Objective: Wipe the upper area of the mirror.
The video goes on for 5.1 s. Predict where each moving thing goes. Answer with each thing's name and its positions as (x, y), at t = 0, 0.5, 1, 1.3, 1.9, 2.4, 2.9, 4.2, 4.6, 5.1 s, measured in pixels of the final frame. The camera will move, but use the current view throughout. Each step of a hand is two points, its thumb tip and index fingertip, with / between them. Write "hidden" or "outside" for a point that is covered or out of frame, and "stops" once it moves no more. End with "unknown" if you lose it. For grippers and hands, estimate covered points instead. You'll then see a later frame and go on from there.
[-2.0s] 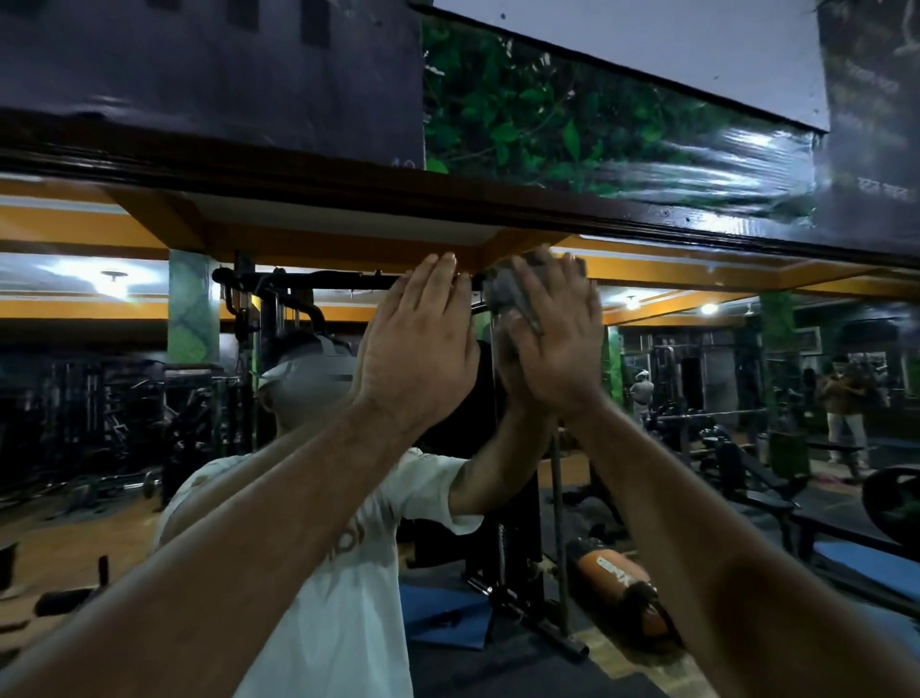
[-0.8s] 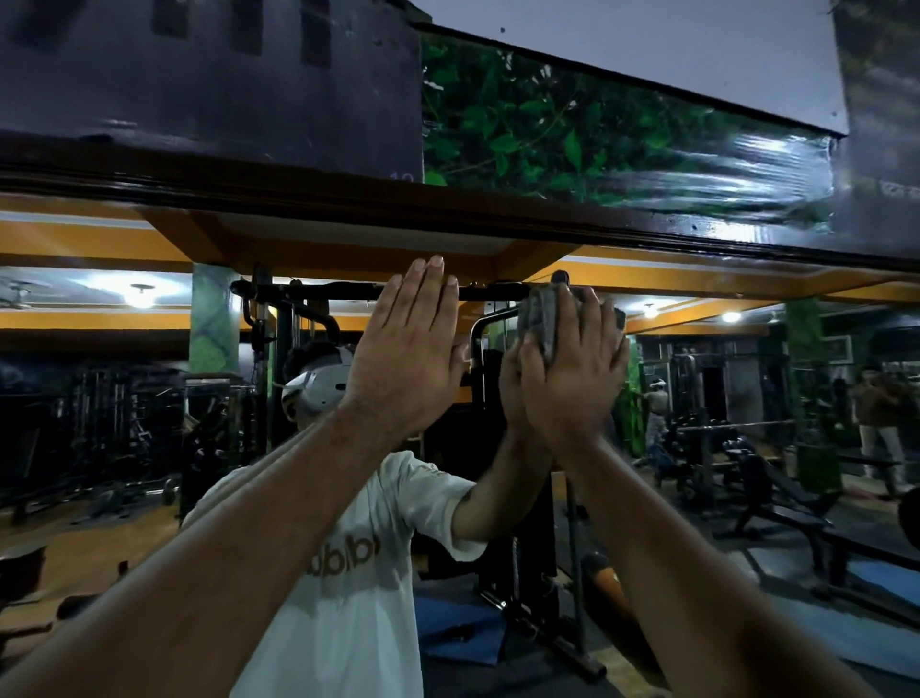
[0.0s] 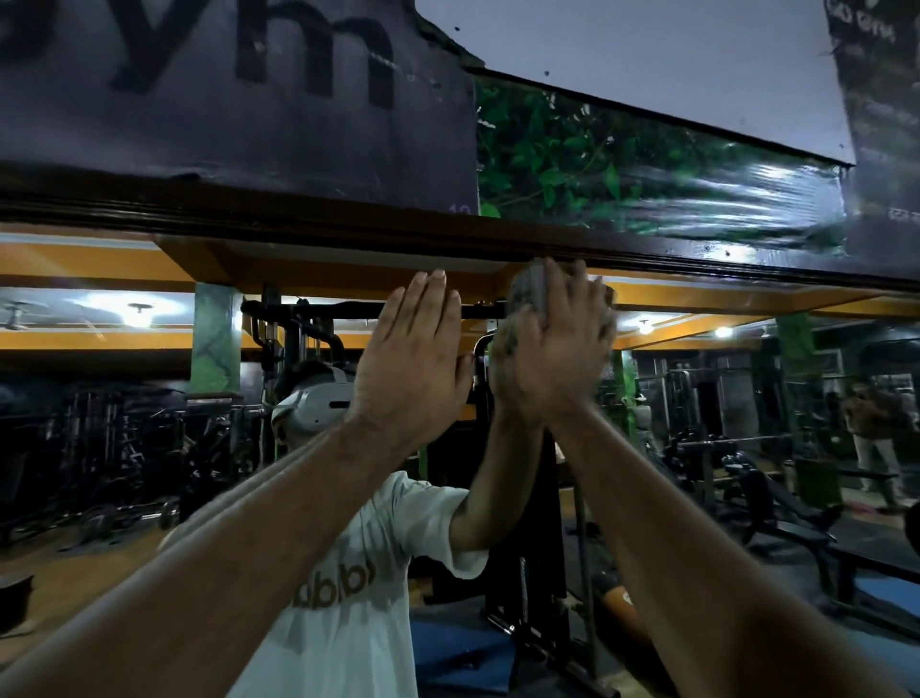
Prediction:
gray cleaning cloth: (543, 295) (483, 303) (548, 345) (497, 354) (394, 296) (407, 312) (413, 372) (313, 323) (317, 277) (165, 270)
left hand: (470, 345)/(447, 287) (434, 332)/(421, 274) (432, 367)/(415, 309) (408, 368)/(391, 309) (335, 352)/(314, 285) (295, 368)/(275, 304) (292, 391)/(272, 318) (228, 358)/(226, 287) (144, 347)/(153, 277) (15, 358)/(45, 292)
right hand: (532, 305)/(554, 260) (489, 328)/(484, 268) (524, 355)/(569, 321) (496, 371)/(516, 319) (376, 317)/(395, 259) (405, 334)/(420, 276) (383, 387)/(436, 341) (309, 359)/(309, 290) (297, 293)/(331, 235) (127, 296)/(170, 221)

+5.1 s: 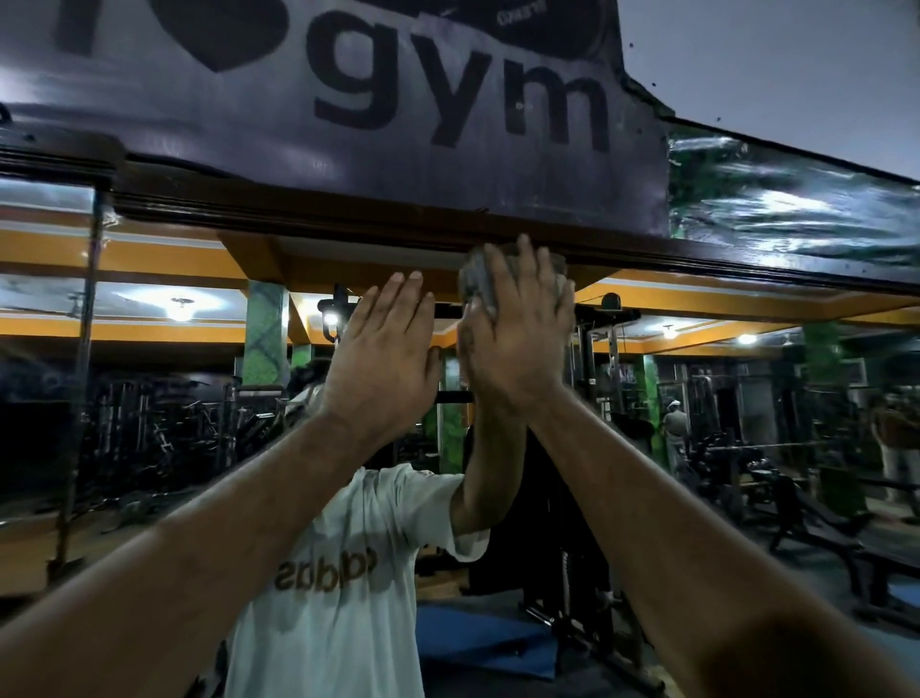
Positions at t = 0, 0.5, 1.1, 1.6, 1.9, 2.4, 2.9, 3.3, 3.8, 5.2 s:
gray cleaning cloth: (497, 281) (494, 309) (487, 350) (417, 363) (437, 296) (341, 275) (282, 288) (297, 320) (306, 339) (135, 295)
left hand: (437, 342)/(420, 296) (432, 362)/(417, 298) (431, 363)/(418, 302) (368, 377)/(356, 314) (304, 359)/(299, 287) (237, 347)/(228, 278) (182, 350)/(179, 280) (183, 350)/(181, 277) (172, 365)/(167, 299) outside
right hand: (477, 299)/(496, 244) (494, 330)/(503, 279) (465, 369)/(501, 318) (400, 397)/(416, 327) (411, 309)/(448, 259) (319, 295)/(343, 233) (282, 328)/(278, 250) (289, 360)/(296, 287) (286, 363)/(331, 302) (112, 324)/(139, 247)

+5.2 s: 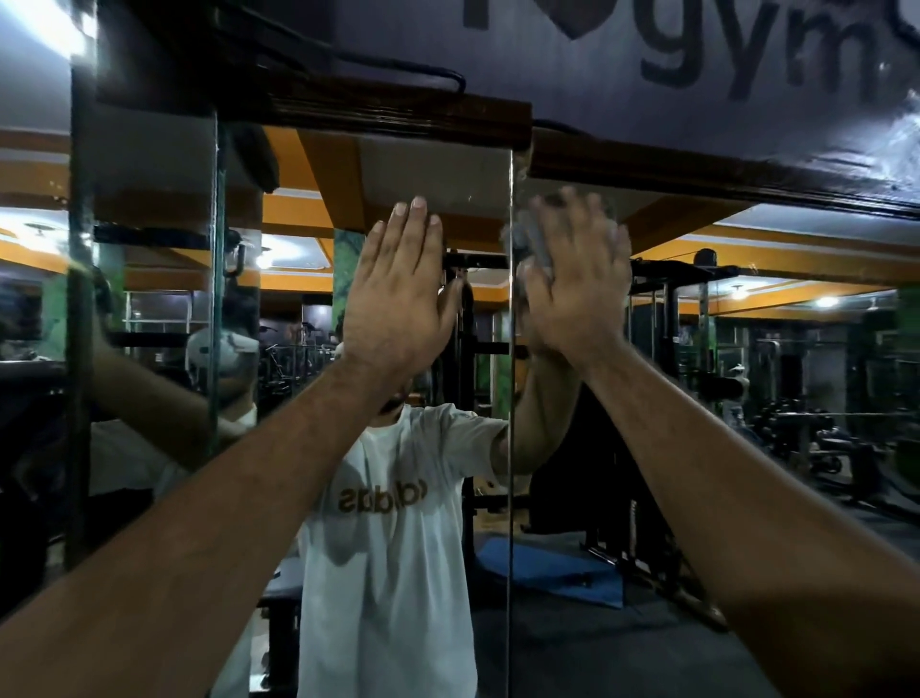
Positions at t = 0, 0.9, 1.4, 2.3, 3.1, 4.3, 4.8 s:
gray cleaning cloth: (546, 236) (457, 214) (466, 181) (366, 161) (265, 184) (346, 305) (426, 313)
left hand: (458, 275)/(425, 216) (411, 248)/(382, 195) (348, 252)/(305, 205) (313, 271)/(256, 228) (307, 355)/(256, 317) (322, 369)/(277, 319) (381, 363)/(348, 312)
right hand: (532, 259)/(548, 196) (455, 244)/(444, 173) (459, 201)/(472, 129) (346, 195)/(334, 116) (240, 230)/(230, 169) (345, 351)/(317, 290) (433, 352)/(403, 287)

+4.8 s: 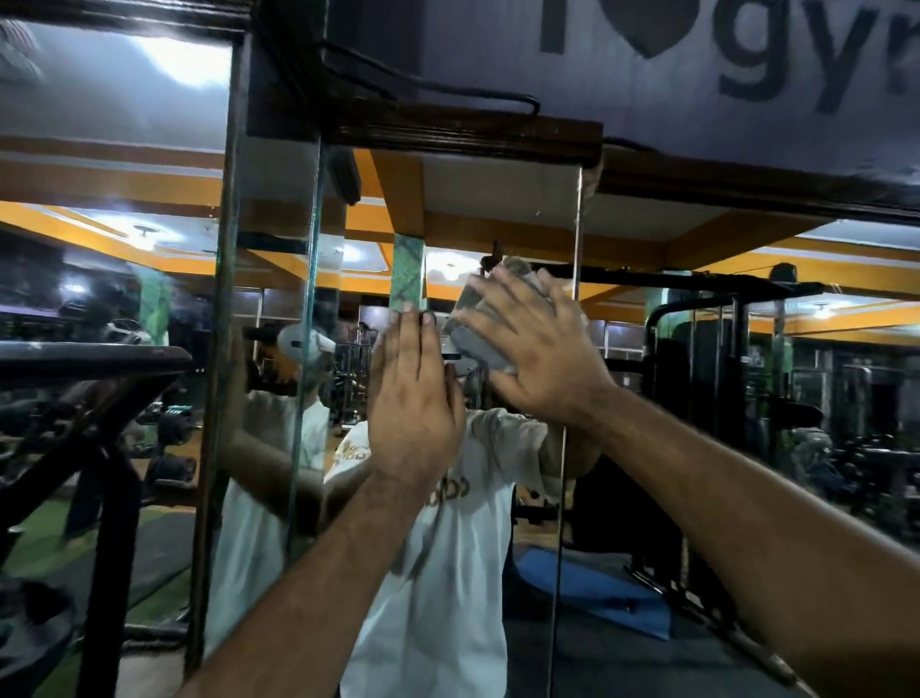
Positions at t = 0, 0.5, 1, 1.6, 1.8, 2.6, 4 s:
gray cleaning cloth: (489, 319) (578, 279) (613, 290) (661, 335) (658, 318) (714, 329) (849, 340)
left hand: (446, 364)/(418, 315) (503, 359)/(490, 307) (561, 340)/(545, 290) (615, 357)/(596, 305) (626, 364)/(609, 308) (664, 343)/(643, 291) (834, 370)/(802, 319)
right hand: (493, 357)/(469, 295) (562, 314)/(570, 251) (595, 324)/(606, 260) (659, 368)/(652, 309) (645, 353)/(647, 295) (708, 358)/(707, 302) (831, 372)/(839, 313)

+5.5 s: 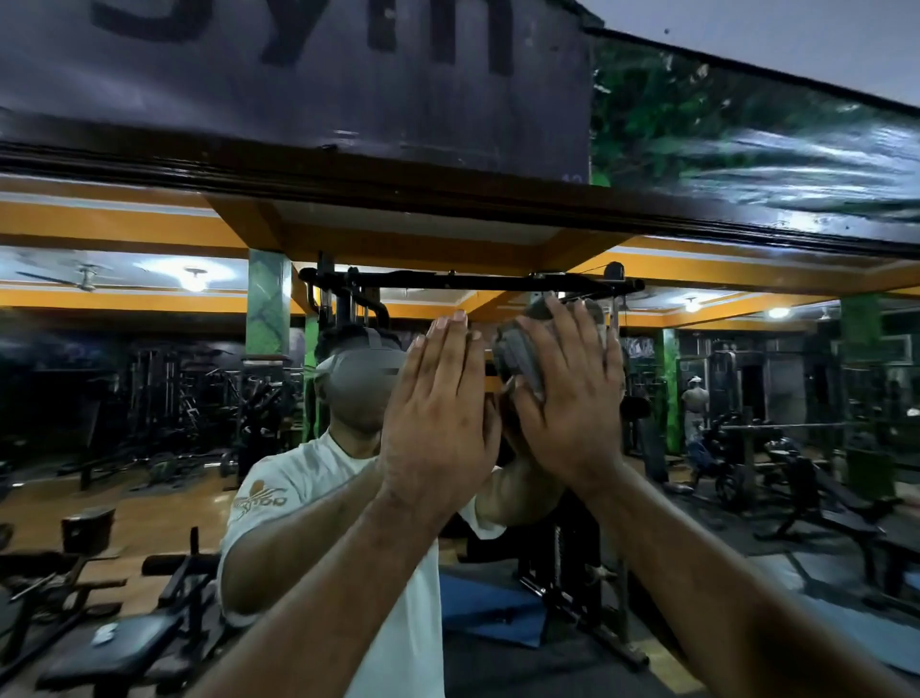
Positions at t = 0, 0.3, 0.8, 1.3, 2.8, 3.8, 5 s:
gray cleaning cloth: (532, 348) (582, 342) (610, 361) (647, 371) (778, 344) (836, 386) outside
left hand: (488, 392)/(466, 332) (545, 403)/(521, 342) (573, 395)/(553, 339) (602, 379)/(583, 324) (725, 394)/(703, 346) (806, 402)/(797, 355) (907, 401)/(912, 358)
right hand: (515, 372)/(528, 312) (567, 366)/(577, 309) (602, 388)/(600, 331) (639, 398)/(633, 344) (777, 363)/(773, 315) (829, 415)/(816, 361) outside

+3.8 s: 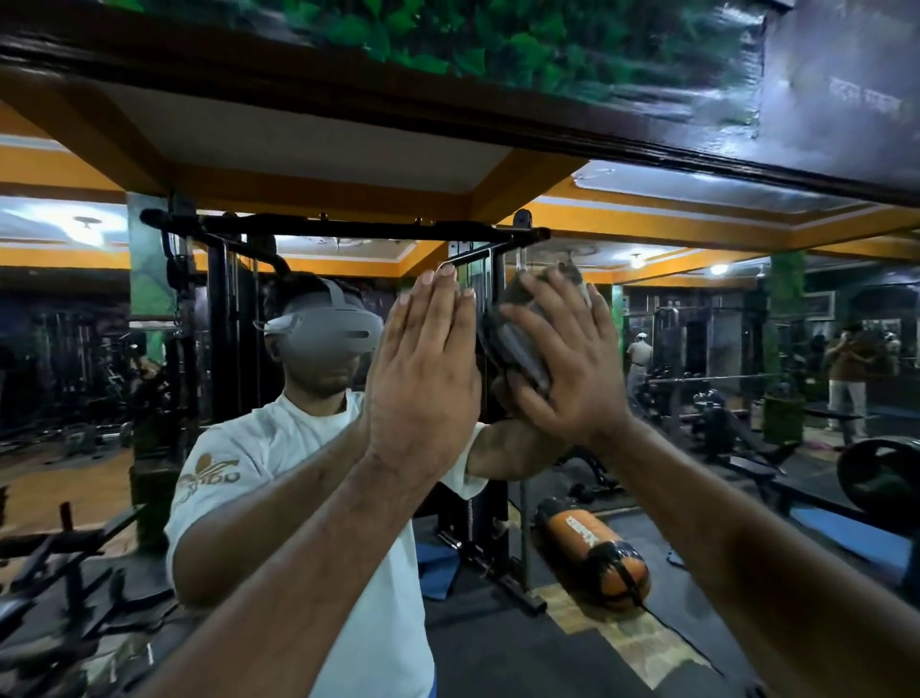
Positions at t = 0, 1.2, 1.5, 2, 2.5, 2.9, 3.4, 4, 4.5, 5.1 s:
gray cleaning cloth: (523, 328) (687, 328) (720, 290) (739, 304) (788, 328) (817, 356) (833, 338) (840, 283) (891, 305) outside
left hand: (466, 348)/(455, 285) (633, 347)/(638, 293) (657, 346)/(663, 290) (723, 350)/(698, 297) (758, 352)/(741, 311) (774, 374)/(764, 335) (801, 387)/(785, 345) (834, 350)/(817, 308) (894, 348)/(871, 311) outside/(914, 313)
right hand: (510, 365)/(507, 297) (674, 346)/(662, 311) (716, 296)/(724, 255) (732, 312)/(731, 274) (779, 350)/(765, 318) (812, 369)/(794, 339) (831, 350)/(820, 316) (837, 297)/(831, 260) (885, 327)/(873, 290) outside

